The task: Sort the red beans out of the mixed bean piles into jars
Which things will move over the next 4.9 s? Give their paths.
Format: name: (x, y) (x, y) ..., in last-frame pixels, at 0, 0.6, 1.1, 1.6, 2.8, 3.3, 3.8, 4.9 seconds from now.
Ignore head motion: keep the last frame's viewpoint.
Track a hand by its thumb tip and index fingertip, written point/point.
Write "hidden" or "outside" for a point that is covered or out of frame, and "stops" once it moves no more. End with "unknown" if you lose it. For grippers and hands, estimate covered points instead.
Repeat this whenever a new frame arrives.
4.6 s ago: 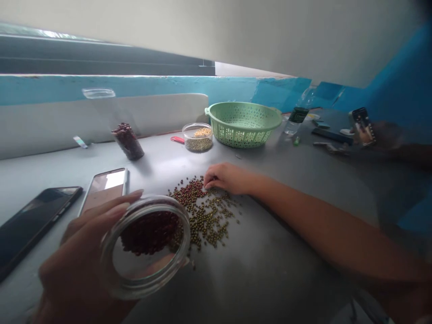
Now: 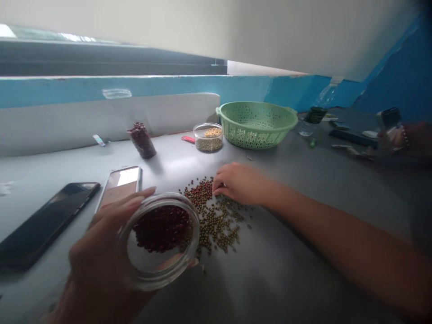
round clear jar of red beans: (159, 240) (152, 239) (165, 236) hidden (160, 237) (169, 239) (160, 233) (159, 233)
left hand: (187, 245)/(155, 198) (182, 242)/(160, 199) (185, 236)/(159, 198) unknown
right hand: (217, 192)/(216, 195) (212, 175)/(204, 174) (201, 210)/(193, 202) (216, 197)/(217, 195) (218, 192)/(218, 195) (202, 220)/(177, 226) (216, 195)/(214, 195) (215, 197)/(212, 199)

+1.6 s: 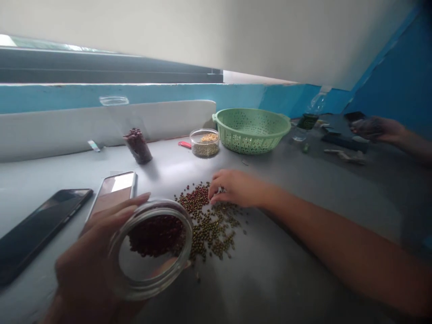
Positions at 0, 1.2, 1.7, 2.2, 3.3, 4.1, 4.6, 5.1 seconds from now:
round clear jar of red beans: hidden (151, 245) (160, 246) (151, 240) (149, 240) (151, 243) (157, 236) (162, 236)
right hand: (210, 203)/(211, 201) (212, 197)/(212, 200) (192, 226)/(168, 233) (211, 201)/(208, 201) (209, 202)/(206, 205) (205, 202)/(206, 203) (192, 197)/(194, 202) (195, 194)/(186, 198)

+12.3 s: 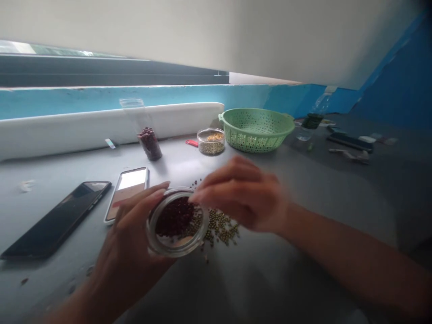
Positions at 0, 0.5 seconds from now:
round clear jar of red beans: (177, 221) (167, 213)
left hand: (188, 231)/(165, 190) (187, 227)/(157, 184)
right hand: (207, 197)/(194, 200) (217, 185)/(215, 185)

